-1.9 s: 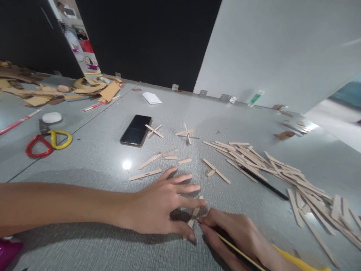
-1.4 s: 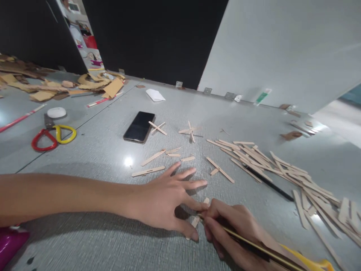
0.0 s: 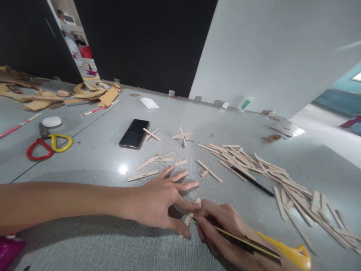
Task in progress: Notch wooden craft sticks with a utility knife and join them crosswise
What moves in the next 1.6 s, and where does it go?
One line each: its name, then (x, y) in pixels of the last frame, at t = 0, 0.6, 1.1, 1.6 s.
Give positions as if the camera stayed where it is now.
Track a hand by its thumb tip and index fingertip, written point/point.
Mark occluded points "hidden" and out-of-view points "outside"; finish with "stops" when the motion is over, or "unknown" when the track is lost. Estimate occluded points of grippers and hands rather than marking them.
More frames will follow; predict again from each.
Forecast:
slim metal utility knife: (240, 240) (235, 231) (235, 236) (242, 237)
wooden craft stick: (191, 215) (190, 216) (188, 216) (185, 209)
left hand: (190, 245)/(201, 216) (192, 244)/(199, 218) (193, 246)/(198, 218) (192, 229)/(184, 206)
right hand: (198, 219)/(202, 234) (195, 217)/(198, 229) (194, 218)/(199, 231) (203, 204)/(204, 218)

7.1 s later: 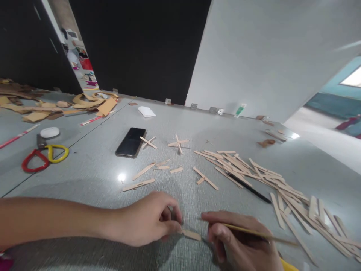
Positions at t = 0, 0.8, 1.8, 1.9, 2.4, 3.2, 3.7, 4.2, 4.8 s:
slim metal utility knife: hidden (237, 238) (214, 207) (216, 214) (224, 250) (222, 254) (225, 250) (221, 241) (226, 245)
wooden craft stick: (186, 233) (186, 225) (185, 223) (185, 223) (184, 222) (186, 219) (187, 214) stops
left hand: (183, 227)/(179, 234) (181, 221)/(179, 227) (177, 222)/(177, 230) (178, 223)/(178, 229) (176, 225)/(171, 232) (178, 224)/(171, 230) (180, 224)/(173, 228) stops

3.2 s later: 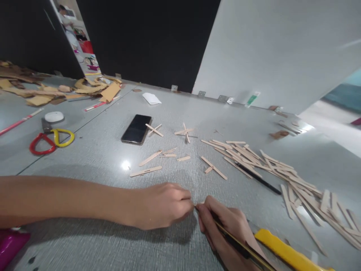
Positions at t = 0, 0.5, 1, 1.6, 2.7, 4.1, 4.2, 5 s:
slim metal utility knife: (237, 242) (238, 237) (235, 229) (238, 233) (236, 229) (239, 229) (244, 224) (238, 236)
left hand: (187, 210)/(180, 215) (189, 210)/(181, 213) (189, 209)/(181, 214) (191, 210)/(182, 214) (187, 208)/(180, 215) (187, 207)/(182, 214) (189, 207)/(182, 214) (189, 213)/(188, 217)
right hand: (204, 205)/(209, 230) (200, 198)/(204, 225) (198, 199)/(205, 223) (199, 196)/(202, 222) (197, 197)/(203, 222) (200, 198)/(206, 223) (203, 194)/(207, 221) (203, 203)/(209, 227)

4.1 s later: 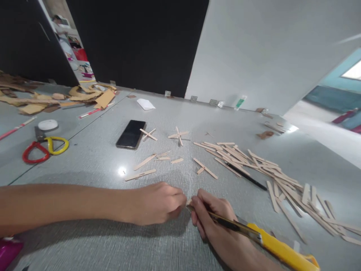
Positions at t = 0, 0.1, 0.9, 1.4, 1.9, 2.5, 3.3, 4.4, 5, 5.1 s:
slim metal utility knife: (227, 223) (231, 218) (227, 229) (228, 232) (226, 230) (228, 228) (228, 229) (224, 229) (226, 228) (227, 227)
wooden craft stick: (188, 202) (189, 202) (186, 209) (188, 206) (181, 213) (181, 211) (180, 212) (185, 217) stops
left hand: (180, 206)/(176, 213) (182, 206)/(176, 213) (182, 211)/(181, 216) (184, 222)/(196, 200) (187, 211)/(188, 196) (182, 196)/(184, 188) (184, 240)/(192, 203) (196, 238)/(191, 205) stops
right hand: (192, 196)/(198, 221) (194, 192)/(199, 218) (195, 201)/(201, 223) (195, 203)/(200, 228) (197, 202)/(204, 228) (200, 200)/(204, 223) (192, 199)/(197, 219) (191, 199)/(195, 225) stops

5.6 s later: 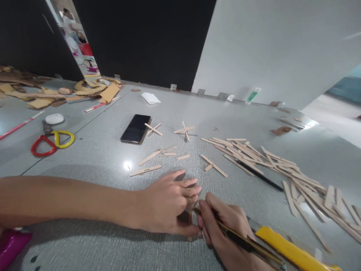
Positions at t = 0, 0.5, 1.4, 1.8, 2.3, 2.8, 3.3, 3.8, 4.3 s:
slim metal utility knife: (240, 239) (239, 241) (238, 236) (238, 230) (236, 228) (237, 225) (235, 223) (236, 230) (236, 240)
right hand: (202, 201)/(204, 224) (202, 201)/(205, 226) (198, 199)/(205, 226) (196, 198)/(205, 225) (196, 198)/(202, 222) (197, 193)/(203, 223) (195, 196)/(203, 223) (198, 197)/(203, 221) (197, 199)/(206, 224)

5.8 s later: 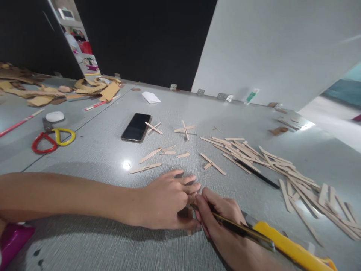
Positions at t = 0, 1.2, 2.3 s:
slim metal utility knife: (234, 227) (234, 230) (243, 229)
right hand: (197, 194)/(203, 217) (197, 195)/(205, 221) (204, 193)/(207, 220)

